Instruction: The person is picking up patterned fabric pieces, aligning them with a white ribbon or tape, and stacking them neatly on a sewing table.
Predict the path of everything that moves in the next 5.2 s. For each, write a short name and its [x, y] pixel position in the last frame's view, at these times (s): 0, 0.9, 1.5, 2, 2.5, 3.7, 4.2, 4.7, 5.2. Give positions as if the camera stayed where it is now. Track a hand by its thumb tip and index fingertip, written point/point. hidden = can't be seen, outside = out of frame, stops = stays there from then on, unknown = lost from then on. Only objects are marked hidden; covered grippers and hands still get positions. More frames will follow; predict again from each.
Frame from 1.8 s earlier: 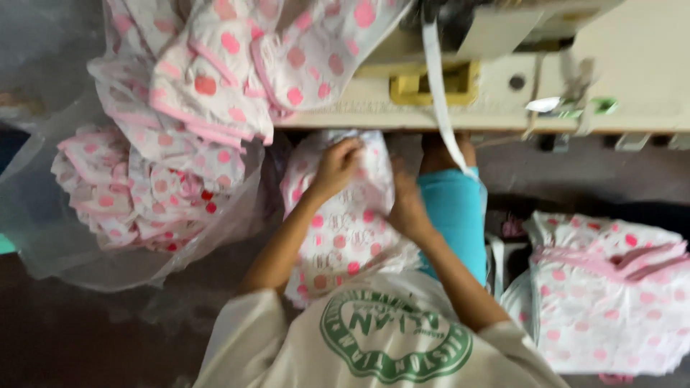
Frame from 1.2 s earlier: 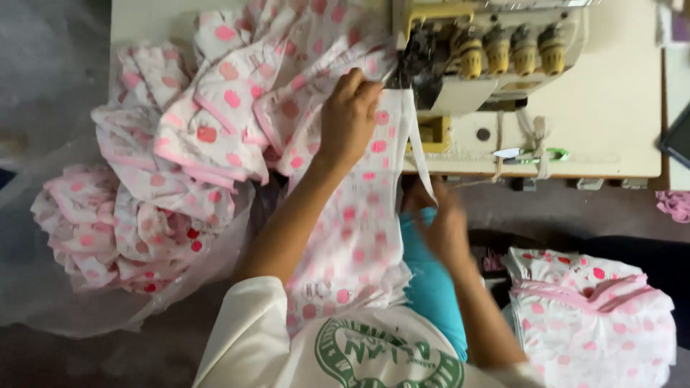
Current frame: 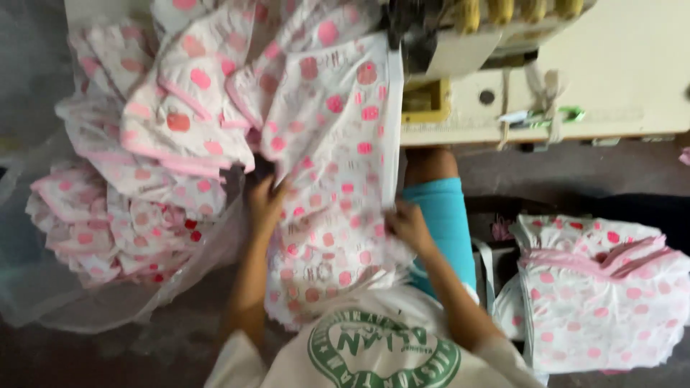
white elastic tape: [394, 124] [404, 97] [399, 113] [399, 125] [401, 76] [410, 141] [409, 143] [409, 143] [403, 123]
pink apple-print fabric piece: [334, 151] [296, 94] [318, 107] [326, 142] [287, 91] [261, 89] stops
pink apple-print fabric piece: hidden [328, 244] [328, 244] [328, 244] [328, 244] [321, 226] [331, 226] [228, 214] [310, 180]
left hand: [286, 179]/[283, 179] [168, 27]/[170, 50] [302, 171]/[283, 157] [250, 183]/[247, 196] [200, 75]/[196, 95] [343, 173]/[343, 173] [340, 156]/[341, 156] [95, 96]/[111, 90] [362, 56]/[367, 37]
right hand: [387, 211]/[387, 219] [401, 131]/[395, 125] [394, 179]/[401, 162] [402, 205]/[395, 199] [397, 112]/[390, 109] [444, 231]/[441, 227] [399, 224]/[397, 207] [347, 276]/[358, 260] [420, 165]/[429, 139]

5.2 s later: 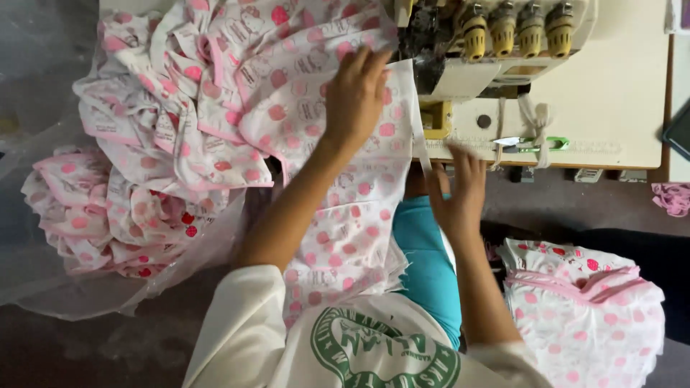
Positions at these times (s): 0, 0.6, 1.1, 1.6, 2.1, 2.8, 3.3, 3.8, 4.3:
white elastic tape: [418, 129] [407, 139] [406, 133] [414, 144] [420, 105] [416, 120] [406, 111] [425, 118] [424, 106]
pink apple-print fabric piece: [345, 162] [347, 163] [338, 145] [336, 142] [332, 85] [329, 99] [330, 109] [347, 162] [338, 110]
left hand: [380, 72]/[388, 55] [387, 97]/[394, 73] [296, 177]/[287, 174] [246, 158]/[244, 174] [217, 45]/[214, 65] [308, 163]/[298, 168] [279, 174]/[278, 178] [272, 181]/[268, 182] [290, 176]/[283, 181]
right hand: [425, 175]/[435, 152] [408, 217]/[397, 214] [395, 204]/[394, 204] [405, 238]/[399, 225] [404, 148]/[407, 136] [399, 133]/[394, 126] [400, 106]/[382, 99] [414, 170]/[414, 164] [420, 126]/[440, 107]

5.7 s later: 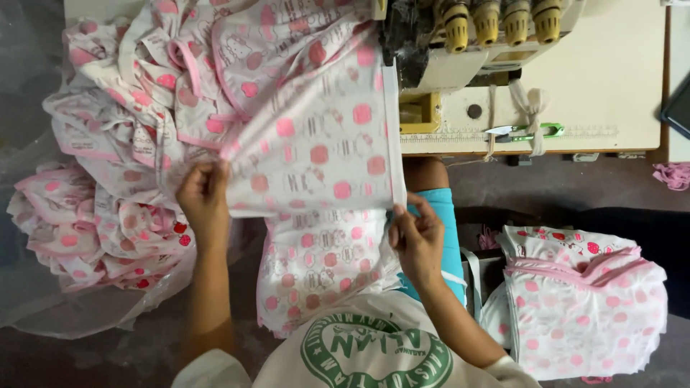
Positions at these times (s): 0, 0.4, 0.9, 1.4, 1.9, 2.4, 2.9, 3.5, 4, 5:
white elastic tape: [394, 135] [394, 96] [393, 128] [378, 169] [402, 143] [402, 143] [402, 143] [388, 139] [386, 134] [397, 110]
pink apple-print fabric piece: [318, 140] [299, 92] [317, 52] [267, 116] [280, 106] [280, 106] [280, 106] hidden hidden hidden
pink apple-print fabric piece: [321, 267] [321, 267] [321, 267] [321, 267] [326, 233] [324, 231] [313, 167] [316, 164] [329, 152] [334, 101]
heap of pink-trimmed garments: [140, 97] [140, 97] [140, 97] [145, 139] [148, 115] stops
left hand: [223, 161]/[226, 174] [199, 81]/[199, 97] [277, 44]/[262, 20] [236, 111]/[201, 71] [343, 170]/[344, 165] [320, 171]/[322, 168] [349, 73]/[357, 76] [376, 98]/[383, 75] [293, 182]/[276, 181] [195, 101]/[196, 114]
right hand: [399, 208]/[396, 194] [394, 128]/[394, 121] [405, 202]/[405, 211] [438, 261]/[430, 267] [444, 252]/[447, 238] [358, 239]/[356, 207] [387, 232]/[393, 216] [393, 209]/[382, 211] [378, 225]/[381, 209] [393, 162]/[395, 146]

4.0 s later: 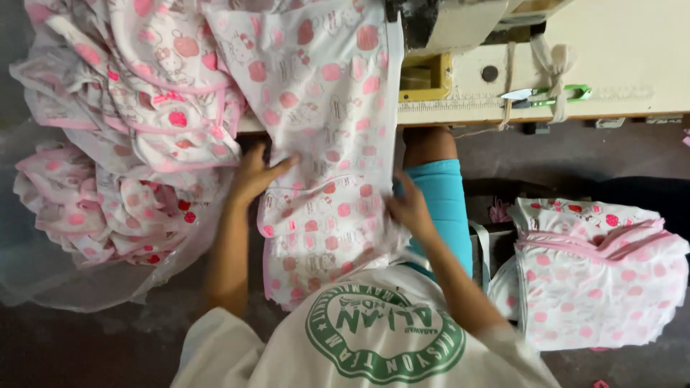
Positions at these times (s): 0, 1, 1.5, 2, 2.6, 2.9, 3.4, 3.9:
white elastic tape: [392, 102] [404, 74] [403, 93] [402, 122] [400, 110] [400, 90] [402, 62] [432, 124]
pink apple-print fabric piece: [329, 124] [304, 68] [327, 72] [320, 80] [320, 122] [306, 96] [266, 8] [271, 42]
left hand: [294, 156]/[276, 155] [181, 69]/[184, 83] [248, 151]/[239, 153] [285, 146]/[278, 149] [248, 164]/[248, 181] [214, 112]/[214, 135] outside/[162, 19] [253, 49]/[230, 45]
right hand: [384, 200]/[387, 184] [400, 134]/[402, 115] [403, 156]/[399, 146] [403, 209]/[396, 220] [398, 192]/[391, 189] [400, 156]/[397, 145] [400, 96]/[395, 107] [463, 228]/[456, 234]

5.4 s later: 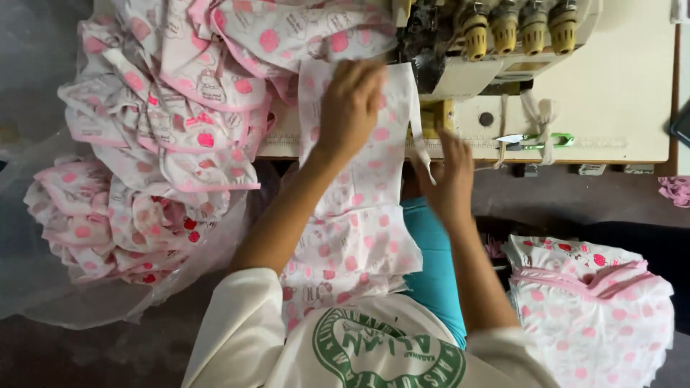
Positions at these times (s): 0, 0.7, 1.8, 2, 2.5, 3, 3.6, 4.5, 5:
white elastic tape: [417, 129] [414, 139] [428, 116] [431, 99] [421, 138] [407, 131] [422, 90] [427, 154] [410, 146]
pink apple-print fabric piece: [356, 172] [355, 168] [321, 130] [319, 105] [335, 107] [334, 153] [310, 98] [275, 72] [307, 114]
pink apple-print fabric piece: hidden hidden [353, 236] [353, 236] [353, 236] [353, 236] [353, 236] [353, 236] [330, 227]
heap of pink-trimmed garments: [162, 102] [162, 102] [162, 102] [162, 102] [162, 102] [162, 102] [162, 102] [159, 77] [185, 95]
left hand: [378, 82]/[384, 68] [350, 109]/[357, 95] [230, 124]/[224, 133] [217, 70]/[209, 84] [240, 138]/[232, 131] [265, 190]/[262, 204] [224, 89]/[222, 103] [179, 61]/[123, 27] [343, 178]/[345, 181]
right hand: [417, 163]/[426, 135] [415, 236]/[406, 247] [406, 187]/[401, 175] [407, 149]/[403, 137] [415, 238]/[410, 230] [398, 223]/[392, 226] [410, 136]/[406, 129] [460, 273]/[455, 284] [455, 234]/[455, 229]

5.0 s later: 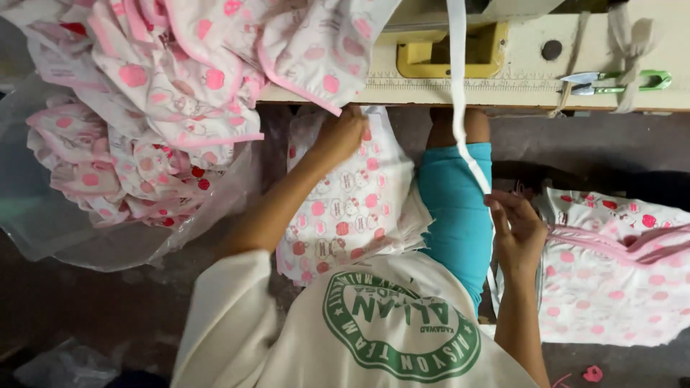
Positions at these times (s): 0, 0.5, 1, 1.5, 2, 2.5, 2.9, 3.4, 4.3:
white elastic tape: [458, 113] [477, 116] [477, 116] [554, 7] [445, 100] [435, 100] [449, 83] [468, 34] [440, 82]
pink apple-print fabric piece: [347, 194] [353, 197] [354, 138] [359, 148] [373, 117] [359, 102] [349, 93] hidden [346, 52]
left hand: [364, 127]/[366, 130] [364, 120]/[362, 120] outside [435, 32]/[448, 8] [369, 69]/[373, 57] [274, 148]/[271, 162] [224, 93]/[221, 111] outside [308, 112]/[303, 121]
right hand: [492, 201]/[494, 194] [399, 180]/[413, 154] [383, 241]/[379, 213] [534, 27]/[525, 50] [432, 211]/[420, 211] [419, 216]/[413, 212] [436, 184]/[435, 164] [451, 87]/[454, 65] [429, 160]/[434, 148]

